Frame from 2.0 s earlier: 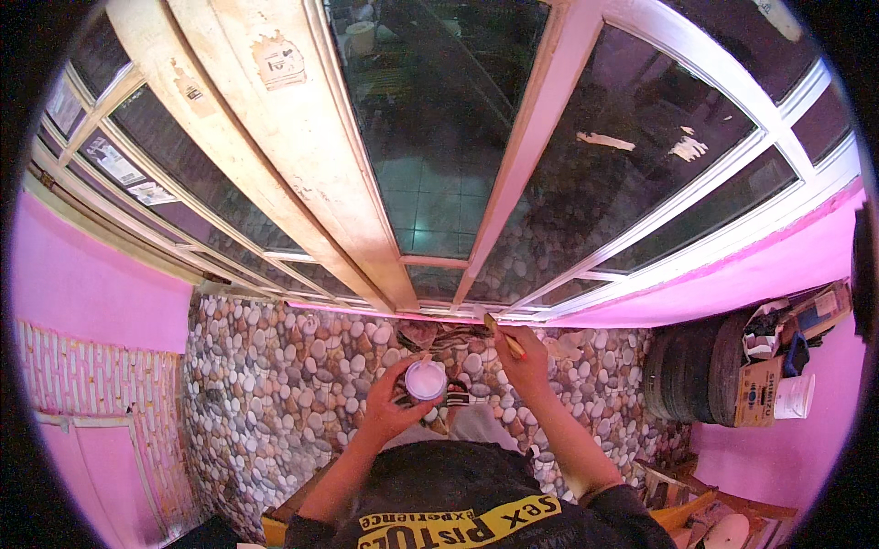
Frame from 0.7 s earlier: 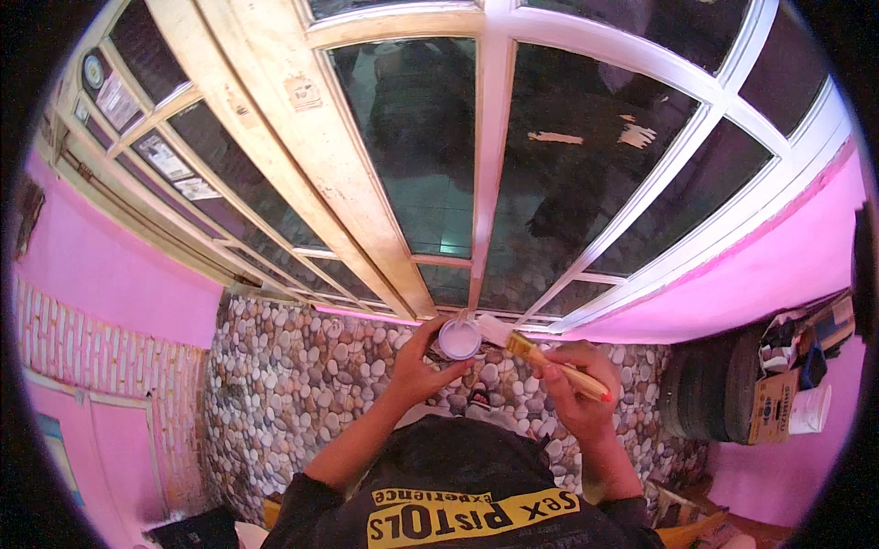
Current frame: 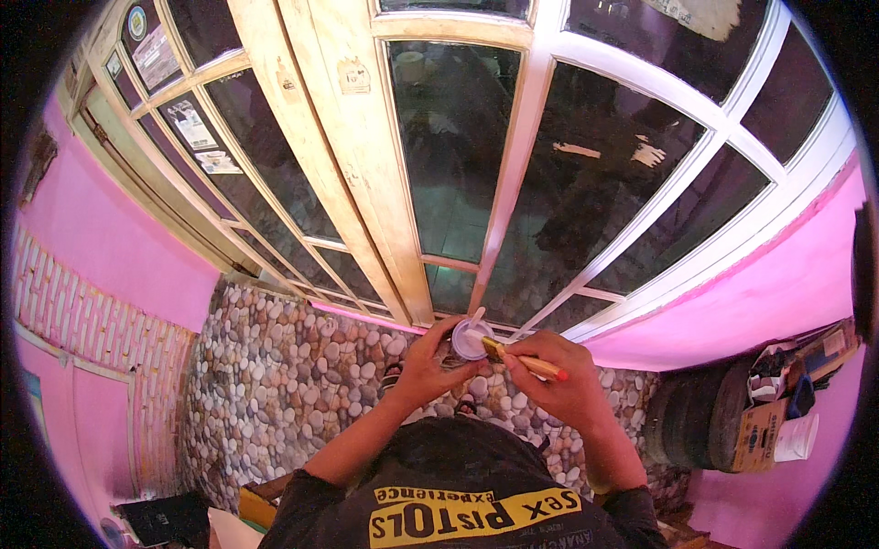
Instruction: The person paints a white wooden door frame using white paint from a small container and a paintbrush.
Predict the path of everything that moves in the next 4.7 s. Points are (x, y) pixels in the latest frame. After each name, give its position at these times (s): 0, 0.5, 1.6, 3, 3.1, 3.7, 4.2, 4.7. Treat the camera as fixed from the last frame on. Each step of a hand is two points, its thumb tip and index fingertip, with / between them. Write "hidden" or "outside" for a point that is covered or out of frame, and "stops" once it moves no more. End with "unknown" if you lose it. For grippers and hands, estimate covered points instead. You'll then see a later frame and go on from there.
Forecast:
small round paint container: (470, 340) (457, 326) (437, 317) (413, 330) (411, 330) (406, 335) stops
wooden paintbrush with red tip: (516, 358) (506, 341) (531, 314) (549, 179) (548, 173) (524, 171) stops
left hand: (484, 366)/(466, 316) (466, 351)/(454, 301) (447, 340)/(433, 294) (423, 355)/(408, 310) (421, 356)/(406, 311) (418, 358)/(402, 314) stops
right hand: (510, 362)/(514, 352) (499, 344)/(503, 334) (553, 329)/(536, 315) (531, 198)/(559, 186) (530, 190)/(561, 178) (505, 189)/(531, 171) (510, 188)/(539, 170) (509, 187)/(538, 165)

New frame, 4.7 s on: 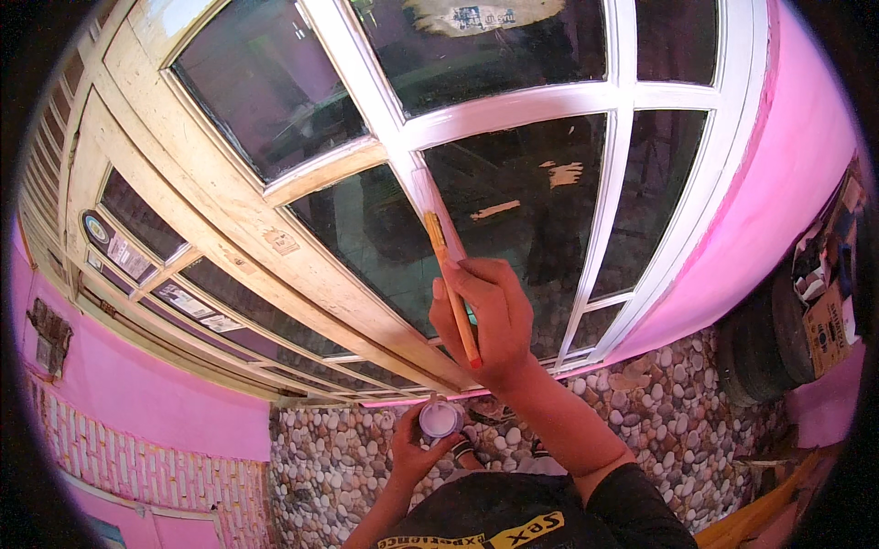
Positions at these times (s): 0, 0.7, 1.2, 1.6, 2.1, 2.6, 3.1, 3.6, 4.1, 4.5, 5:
wooden paintbrush with red tip: (446, 268) (453, 270) (458, 282) (458, 275) (456, 270) (458, 275) (457, 273) (464, 284) (471, 292) (474, 293) (480, 308)
right hand: (440, 285)/(446, 263) (449, 289)/(458, 268) (455, 300)/(463, 280) (455, 293)/(464, 272) (454, 291)/(462, 269) (453, 295)/(464, 273) (450, 292)/(460, 269) (459, 301)/(469, 277) (466, 308)/(475, 286) (470, 313)/(480, 290) (475, 323)/(486, 301)

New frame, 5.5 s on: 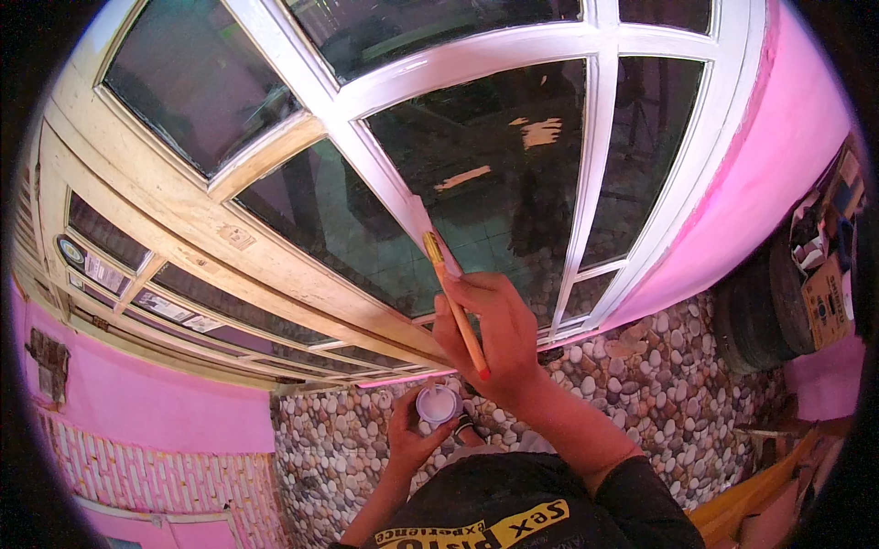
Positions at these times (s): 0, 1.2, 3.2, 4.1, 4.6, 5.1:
wooden paintbrush with red tip: (448, 285) (449, 288) (468, 306) (467, 300) stops
right hand: (444, 305)/(453, 281) (443, 306)/(452, 284) (466, 321)/(473, 302) stops

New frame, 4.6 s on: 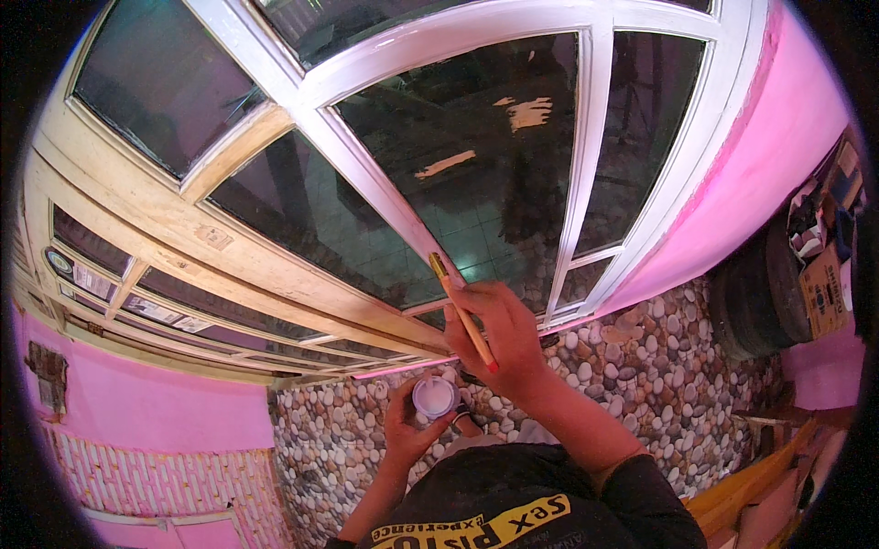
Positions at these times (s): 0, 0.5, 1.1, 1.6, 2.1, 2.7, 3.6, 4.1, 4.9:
small round paint container: (434, 397) (435, 398) (435, 398) (435, 399) (437, 402) (441, 396) (475, 374) (476, 372) (463, 389)
wooden paintbrush with red tip: (455, 296) (454, 294) (455, 295) (461, 302) (472, 314) (512, 324) (512, 384) (536, 358) (530, 344)
left hand: (452, 416)/(420, 378) (454, 417)/(422, 378) (456, 420)/(423, 379) (456, 421)/(424, 380) (457, 423)/(425, 382) (459, 414)/(427, 376) (496, 393)/(462, 353) (499, 390)/(465, 350) (482, 408)/(449, 369)
right hand: (452, 313)/(460, 296) (451, 313)/(459, 291) (456, 313)/(463, 295) (460, 319)/(467, 303) (470, 324)/(476, 310) (511, 339)/(518, 324) (510, 394)/(508, 382) (544, 353)/(542, 353) (557, 342)/(544, 336)

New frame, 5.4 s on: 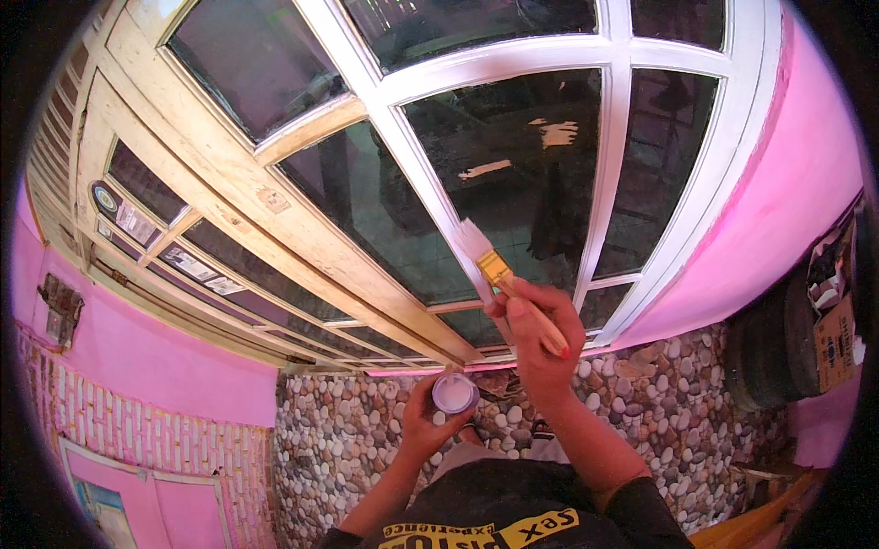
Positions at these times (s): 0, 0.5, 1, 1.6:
wooden paintbrush with red tip: (512, 287) (470, 257) (468, 269) (464, 261)
right hand: (519, 301)/(516, 283) (462, 277)/(473, 252) (462, 284)/(467, 263) (459, 278)/(463, 257)

